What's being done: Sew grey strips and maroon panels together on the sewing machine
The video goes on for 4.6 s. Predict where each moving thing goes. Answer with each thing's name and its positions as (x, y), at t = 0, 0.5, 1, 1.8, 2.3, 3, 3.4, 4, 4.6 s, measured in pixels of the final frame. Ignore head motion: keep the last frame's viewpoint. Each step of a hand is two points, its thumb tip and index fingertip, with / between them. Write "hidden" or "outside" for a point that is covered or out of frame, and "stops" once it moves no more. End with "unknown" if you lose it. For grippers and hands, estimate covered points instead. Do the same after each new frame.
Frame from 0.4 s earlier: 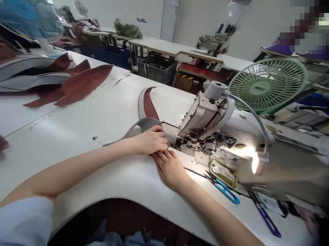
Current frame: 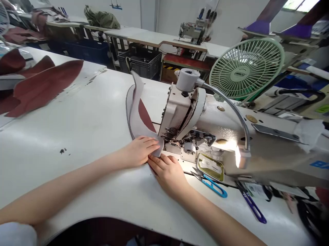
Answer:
curved maroon panel: (142, 115) (134, 114) (131, 111) (138, 116) (143, 115) (147, 115) (148, 114) (152, 116) (154, 113)
grey strip with maroon face: (140, 123) (144, 131) (139, 127) (123, 135) (127, 131) (130, 129) (132, 128) (132, 128) (133, 126)
left hand: (148, 153)/(160, 149) (142, 159)/(154, 149) (130, 150)/(145, 138) (143, 162)/(156, 155) (148, 157)/(160, 150) (151, 154)/(162, 150) (152, 154)/(163, 151) (151, 154)/(162, 152) (158, 155)/(162, 150)
right hand: (154, 167)/(147, 159) (157, 169)/(149, 164) (155, 169)/(147, 163) (154, 171)/(150, 168) (154, 172)/(149, 165) (160, 168)/(155, 163) (161, 169)/(157, 165) (162, 170)/(158, 166) (164, 169)/(159, 166)

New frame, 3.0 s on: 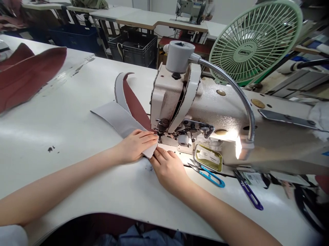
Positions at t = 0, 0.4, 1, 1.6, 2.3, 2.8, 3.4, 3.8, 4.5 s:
curved maroon panel: (133, 104) (135, 104) (136, 104) (135, 99) (140, 89) (142, 88) (146, 88) (146, 88) (146, 85)
grey strip with maroon face: (122, 122) (124, 121) (124, 121) (125, 119) (130, 113) (130, 113) (131, 110) stops
left hand: (146, 148)/(158, 142) (147, 148)/(159, 143) (146, 147)/(158, 145) (153, 148)/(158, 143) (154, 141)/(157, 144) (153, 138)/(154, 142) (152, 132)/(154, 137) (152, 133)/(151, 138) (151, 130)/(151, 134)
right hand: (156, 162)/(151, 156) (158, 163)/(153, 158) (158, 163)/(154, 160) (160, 162)/(156, 159) (157, 157)/(153, 150) (158, 152)/(153, 144) (158, 148)/(154, 138) (162, 151)/(157, 146) (193, 140)/(193, 143)

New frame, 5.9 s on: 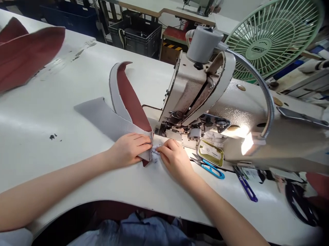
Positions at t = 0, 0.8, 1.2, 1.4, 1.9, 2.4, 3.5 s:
curved maroon panel: (130, 100) (132, 101) (132, 101) (133, 101) (132, 101) (133, 101) (148, 91)
grey strip with maroon face: (112, 124) (114, 125) (115, 123) (116, 123) (115, 123) (115, 123) (129, 109)
small white label: (156, 150) (156, 149) (157, 150) (158, 149) (155, 149) (156, 145) (164, 134)
left hand: (145, 151)/(152, 147) (144, 151)/(151, 148) (142, 152)/(154, 147) (143, 154)/(153, 151) (140, 156)/(154, 154) (141, 157)/(155, 149) (153, 138)/(162, 135)
right hand: (162, 150)/(157, 150) (156, 151)/(156, 145) (158, 151)/(158, 148) (158, 151)/(157, 147) (167, 155)/(156, 155) (163, 156)/(153, 153) (170, 145)/(163, 138)

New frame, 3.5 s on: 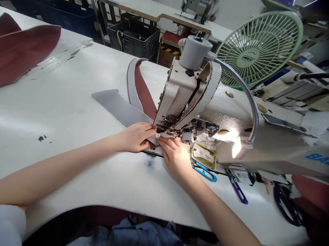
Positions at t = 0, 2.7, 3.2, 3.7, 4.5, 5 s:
curved maroon panel: (143, 94) hidden hidden hidden outside outside
grey strip with maroon face: (123, 111) hidden hidden hidden outside outside
large maroon panel with black tab: hidden hidden hidden (97, 203) (103, 136) (106, 137)

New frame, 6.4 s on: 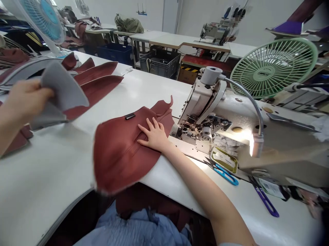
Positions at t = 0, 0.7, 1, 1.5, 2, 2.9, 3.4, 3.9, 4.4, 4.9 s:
curved maroon panel: hidden (108, 104) (108, 103) (110, 103) (116, 103) (123, 103) (124, 103) (123, 103) (126, 104) (130, 104)
grey strip with maroon face: hidden (125, 128) (129, 122) (127, 129) (134, 132) (136, 128) (138, 128) (137, 128) (139, 128) (142, 126)
large maroon panel with black tab: (131, 147) (124, 177) (125, 175) (123, 176) (137, 173) (141, 168) (144, 169) (145, 168) (144, 168) (147, 166)
right hand: (137, 142)/(139, 125) (116, 168)/(127, 148) (133, 164)/(133, 149) (162, 156)/(152, 150) (166, 167)/(161, 156) (171, 162)/(164, 154) (176, 163)/(169, 154) (177, 162)/(170, 153) (177, 163)/(170, 154) (180, 162)/(176, 159)

